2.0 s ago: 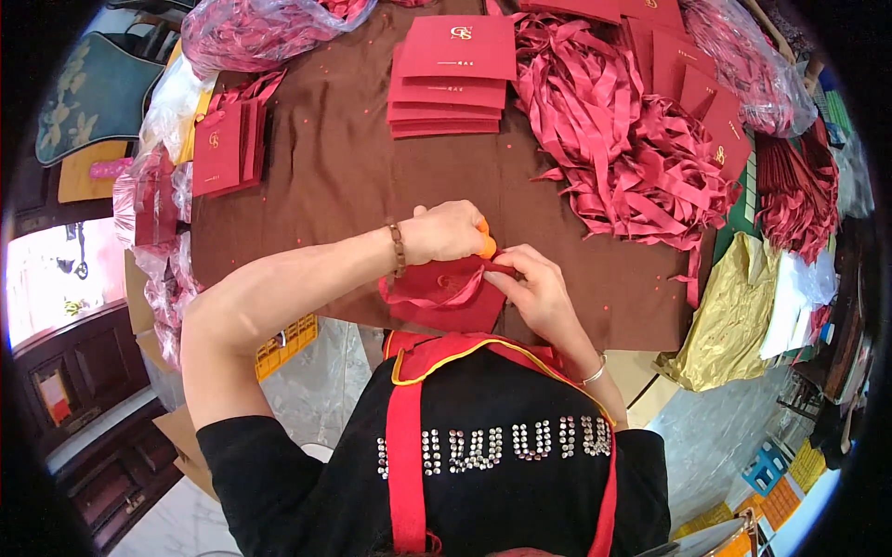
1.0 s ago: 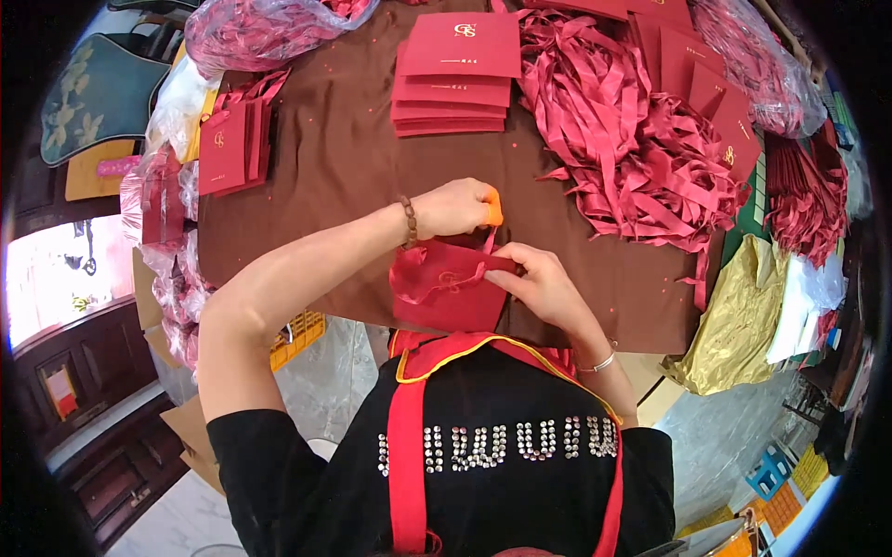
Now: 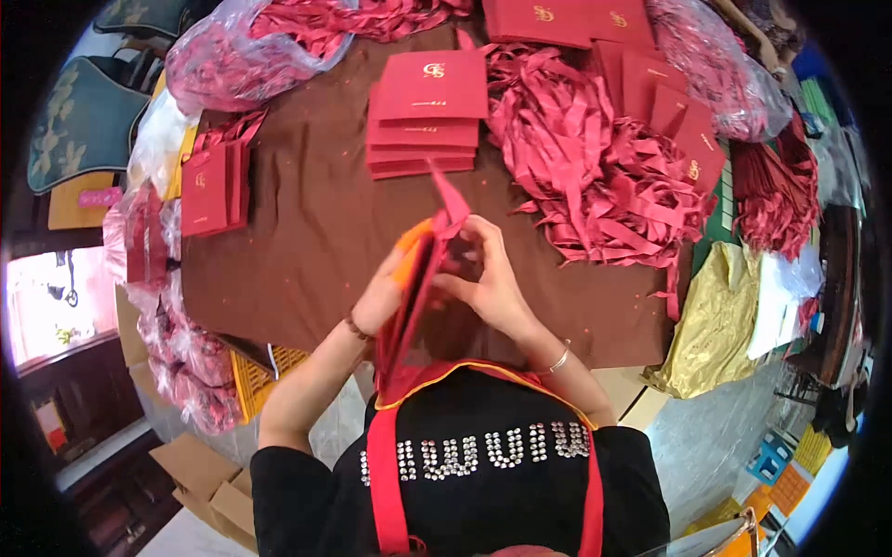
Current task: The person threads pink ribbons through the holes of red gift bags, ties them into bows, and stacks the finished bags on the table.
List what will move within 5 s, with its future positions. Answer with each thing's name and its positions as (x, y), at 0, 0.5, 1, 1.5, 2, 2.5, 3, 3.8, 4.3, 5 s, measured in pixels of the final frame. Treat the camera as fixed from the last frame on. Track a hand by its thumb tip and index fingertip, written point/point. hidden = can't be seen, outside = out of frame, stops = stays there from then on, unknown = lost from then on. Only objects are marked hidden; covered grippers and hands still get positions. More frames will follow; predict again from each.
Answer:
red gift bag with gold logo: (415, 299) (420, 286) (420, 286) (420, 286) (422, 298) (421, 312) (426, 314) (429, 314) (434, 328) (394, 335)
pink ribbon: (446, 202) (420, 216) stops
pink ribbon: hidden (576, 216) (493, 258) (353, 268) (307, 314) (306, 308) (309, 309) (314, 309) (322, 315) (351, 325)
left hand: (410, 250)/(424, 225) (491, 237)/(499, 218) (469, 197)/(517, 198) (281, 176)/(289, 145) (380, 267)/(390, 253) (396, 283)/(396, 271) (401, 286)/(400, 277) (408, 283)/(402, 279) (415, 295)/(409, 287) (386, 279)/(398, 274)
right hand: (445, 276)/(463, 227) (569, 234)/(578, 219) (477, 322)/(479, 310) (430, 346)/(434, 339) (432, 259)/(432, 244) (433, 269)/(430, 261) (431, 273)/(425, 260) (433, 275)/(428, 261) (431, 290)/(423, 276) (383, 314)/(396, 297)

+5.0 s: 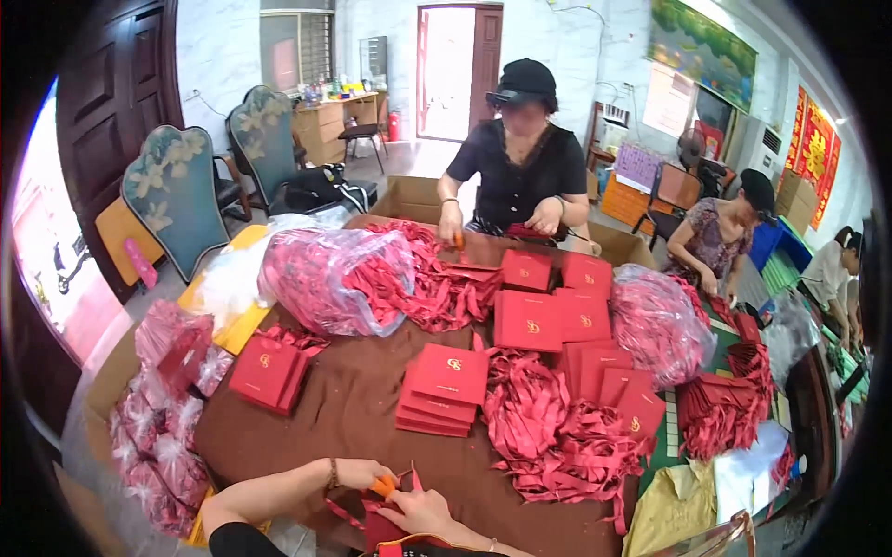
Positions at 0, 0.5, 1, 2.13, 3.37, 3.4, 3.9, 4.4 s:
red gift bag with gold logo: (387, 524) (391, 519) (396, 522) (395, 532) (409, 524) (409, 525) (408, 523) (418, 518)
pink ribbon: (346, 512) (342, 491) (342, 491) (353, 520) (362, 514) (363, 515) (373, 519) (390, 500)
left hand: (381, 491)/(391, 491) (367, 313)/(363, 269) (372, 354)/(377, 354) (378, 502)/(390, 497) (401, 499)/(406, 499) (401, 498)/(408, 498) (408, 493)/(413, 493) (377, 489)/(375, 463)
right hand: (378, 511)/(390, 503) (383, 507)/(392, 496) (391, 509)/(397, 498) (389, 514)/(396, 506) (411, 511)/(413, 498) (413, 511)/(415, 498) (417, 516)/(416, 509) (441, 493)/(440, 483)

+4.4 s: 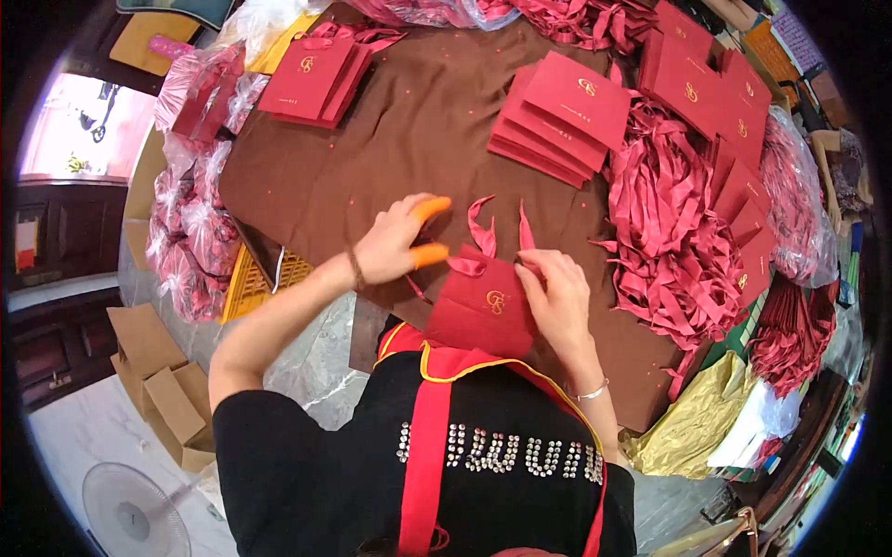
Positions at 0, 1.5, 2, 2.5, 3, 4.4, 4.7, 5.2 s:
red gift bag with gold logo: (485, 304) (471, 313) (490, 309) (492, 307) (458, 286) (458, 286) (458, 286) (464, 303)
pink ribbon: (453, 265) (517, 286) (521, 297) (551, 299) (505, 319) (472, 306) (422, 283) (447, 275)
left hand: (439, 247)/(444, 208) (478, 270)/(505, 218) (463, 286)/(495, 231) (452, 270)/(463, 231) (487, 327)/(518, 284) (491, 326)/(504, 287) (477, 322)/(482, 310) (454, 284)/(454, 273)
right hand: (522, 272)/(527, 257) (510, 325)/(519, 260) (560, 342)/(563, 307) (593, 330)/(601, 309) (527, 335)/(532, 323) (496, 306)/(509, 302) (499, 316)/(504, 307) (510, 278)/(502, 265)

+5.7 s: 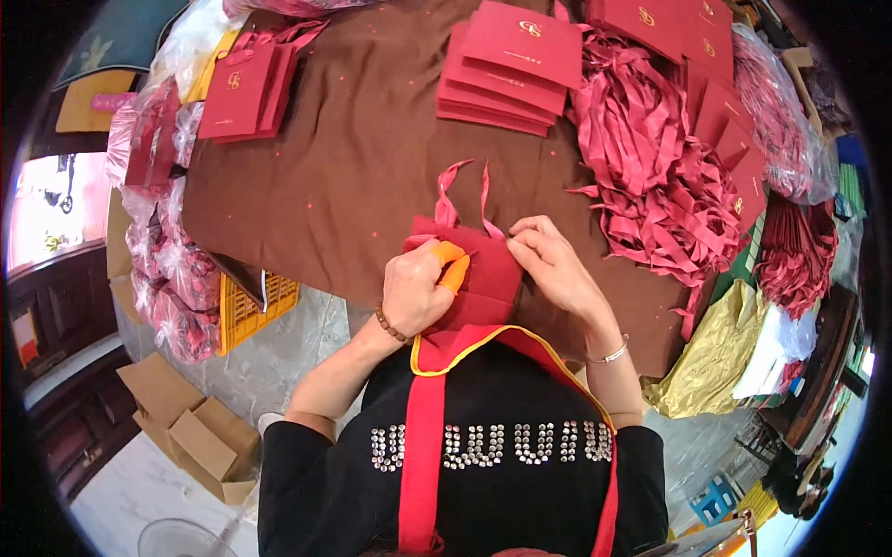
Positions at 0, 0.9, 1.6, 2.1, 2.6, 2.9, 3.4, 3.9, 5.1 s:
red gift bag with gold logo: (471, 276) (477, 281) (472, 287) (456, 289) (447, 285) (446, 281) (444, 286) (453, 283) (443, 283)
pink ribbon: (425, 246) (426, 239) (436, 262) (443, 280) (434, 315) (439, 308) (433, 306) (450, 311) (442, 304)
left hand: (459, 265)/(457, 256) (481, 266)/(479, 260) (478, 276)/(474, 260) (474, 252)/(476, 249) (467, 246)/(468, 255) (471, 245)/(469, 246) (471, 242)/(470, 242) (484, 242)/(482, 239) (436, 204)/(445, 194)
right hand: (513, 249)/(515, 252) (509, 245)/(505, 250) (499, 271)/(501, 253) (485, 280)/(497, 262) (478, 279)/(493, 265) (479, 271)/(492, 258) (477, 271)/(484, 259) (495, 264)/(497, 254) (492, 276)/(488, 263)

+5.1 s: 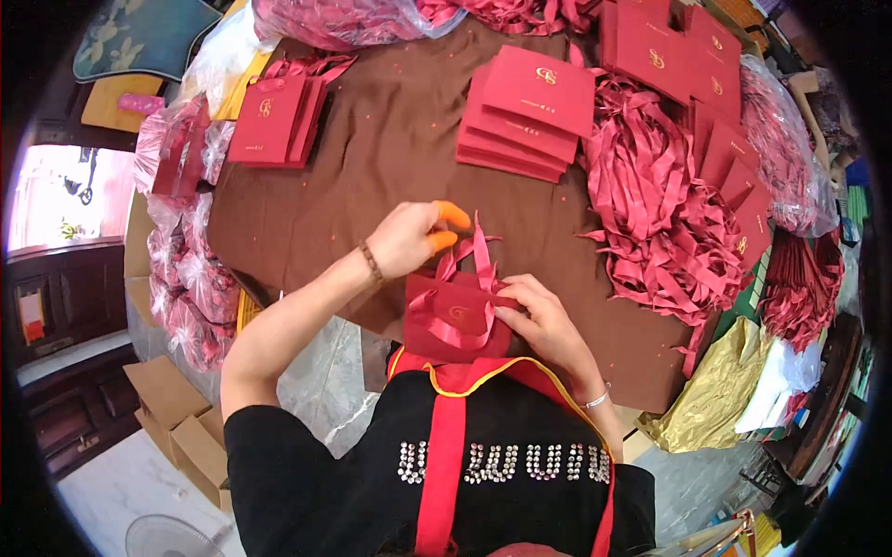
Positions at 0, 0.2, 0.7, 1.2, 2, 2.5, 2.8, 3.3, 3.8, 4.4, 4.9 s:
red gift bag with gold logo: (456, 317) (456, 319) (452, 320) (454, 316) (460, 298) (474, 274) (498, 270) (384, 175) (250, 106) (264, 126) (264, 126)
pink ribbon: (481, 251) (481, 251) (474, 251) (467, 250) (498, 239) (532, 223) (558, 228) hidden hidden hidden hidden
pink ribbon: (453, 336) (453, 336) (449, 340) (457, 218) (481, 231) (516, 208) (545, 201) (439, 129) (258, 51) (286, 72) (286, 72)
left hand: (453, 243)/(461, 233) (458, 243)/(462, 228) (481, 268)/(485, 261) (499, 208)/(494, 204) (433, 180)/(436, 153) (437, 276)/(443, 235) (452, 295)/(461, 248) (357, 228)/(337, 183) (259, 140)/(258, 110) (452, 142)/(449, 120) (494, 110)/(468, 88)
right hand: (501, 313)/(499, 301) (500, 314)/(498, 303) (495, 315)/(494, 301) (492, 321)/(492, 298) (500, 312)/(513, 284) (525, 258)/(538, 260) (556, 251)/(573, 241) (541, 257)/(551, 232) (540, 275)/(540, 260) (535, 280)/(535, 266) (525, 284)/(523, 271)

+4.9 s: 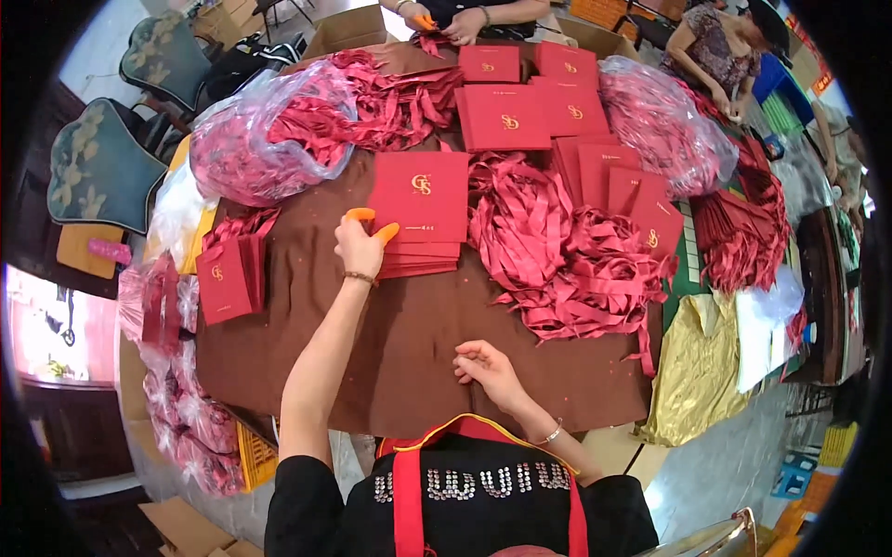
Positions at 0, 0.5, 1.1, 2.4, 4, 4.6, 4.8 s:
red gift bag with gold logo: (420, 198) (454, 335) (461, 343) (440, 340) (451, 394) stops
pink ribbon: hidden hidden (526, 265) (311, 316) (339, 351) stops
left hand: (394, 226)/(369, 214) (412, 335)/(403, 319) (531, 253)/(532, 243) (371, 294)/(369, 279) (427, 374)/(425, 347) stops
right hand: (462, 360)/(458, 350) (493, 350)/(510, 313) (494, 351)/(498, 334) (442, 317)/(442, 290) (452, 362)/(447, 358) (454, 367)/(446, 358) (453, 370)/(447, 360)

